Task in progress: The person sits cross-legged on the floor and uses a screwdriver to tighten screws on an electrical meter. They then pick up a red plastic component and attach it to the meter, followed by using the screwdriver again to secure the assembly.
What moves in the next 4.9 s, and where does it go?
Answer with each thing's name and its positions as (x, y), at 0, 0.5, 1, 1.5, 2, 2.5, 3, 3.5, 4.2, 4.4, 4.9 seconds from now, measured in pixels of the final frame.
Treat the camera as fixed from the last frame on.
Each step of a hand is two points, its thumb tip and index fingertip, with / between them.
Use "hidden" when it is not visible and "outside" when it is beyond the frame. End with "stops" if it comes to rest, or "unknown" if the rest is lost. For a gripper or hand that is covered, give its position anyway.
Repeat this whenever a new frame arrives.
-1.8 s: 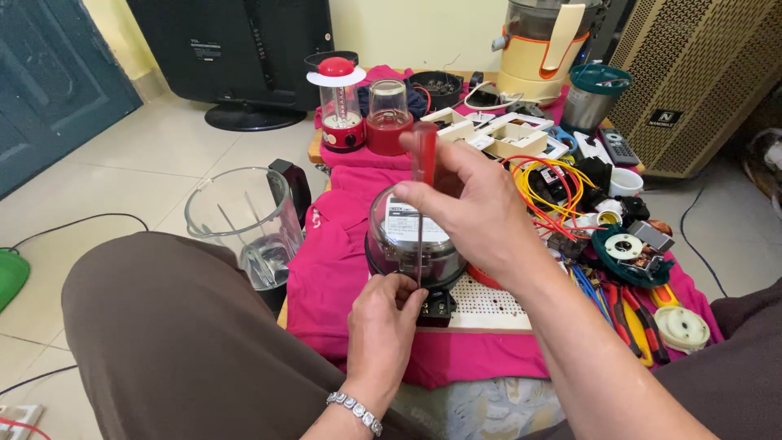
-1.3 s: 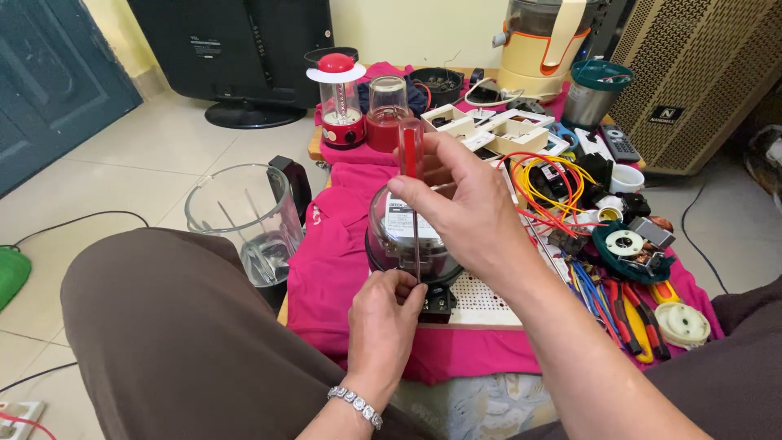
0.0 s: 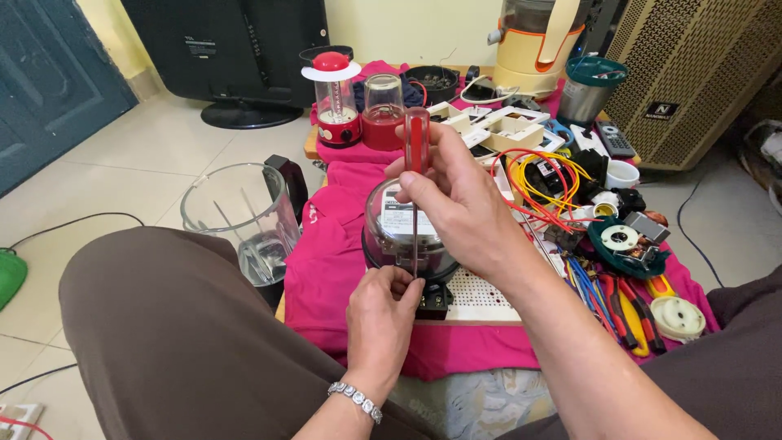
red-handled screwdriver: (415, 175) (507, 167) (570, 199) (582, 247) (552, 256) (547, 264) (539, 251) (642, 183) (569, 255) (577, 269) (577, 269)
left hand: (418, 286)/(408, 288) (418, 289)/(414, 284) (424, 291)/(416, 288) (421, 291)/(417, 284) (422, 292)/(414, 287) (423, 291)/(413, 289) (422, 291)/(418, 284) (425, 291)/(422, 281) (427, 292)/(413, 284) (418, 295)/(422, 277) (429, 297)/(415, 285)
right hand: (409, 179)/(401, 131) (491, 156)/(504, 110) (540, 188)/(557, 146) (580, 224)/(582, 207) (543, 241)/(542, 219) (544, 247)/(540, 227) (547, 254)/(543, 229) (624, 187)/(624, 186) (554, 274)/(551, 276) (586, 300)/(562, 288) (564, 289)/(557, 268)

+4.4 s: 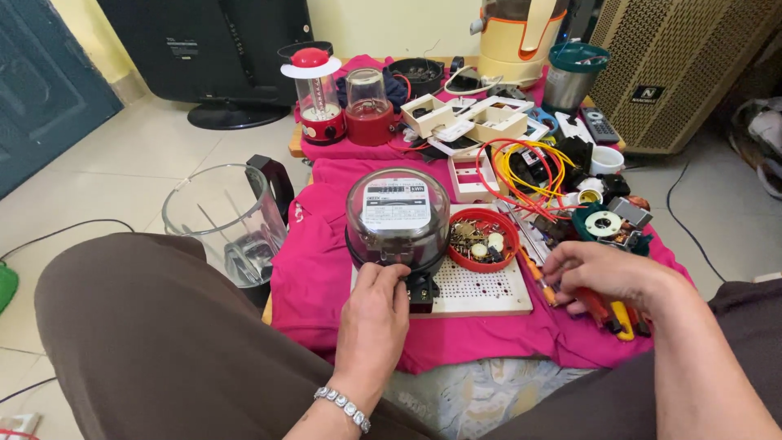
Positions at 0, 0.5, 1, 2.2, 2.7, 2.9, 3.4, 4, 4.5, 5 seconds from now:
clear glass meter dome cover: (397, 218) (397, 218) (397, 218) (397, 218) (397, 218) (397, 218) (397, 218) (401, 216) (397, 209) (386, 196)
left hand: (402, 290)/(405, 272) (413, 292)/(400, 280) (411, 288)/(401, 282) (439, 274)/(446, 251) (422, 258)/(432, 241) (422, 257)/(434, 241) (345, 215)/(340, 210) (353, 190)/(363, 181) (346, 185)/(364, 172) (332, 184)/(344, 164)
right hand: (571, 289)/(548, 278) (551, 279)/(544, 258) (456, 279)/(453, 273) (472, 248)/(465, 244) (522, 230)/(527, 221) (525, 230)/(528, 216) (454, 227)/(471, 207) (390, 255)/(436, 170) (394, 246)/(435, 158) (393, 244)/(429, 144)

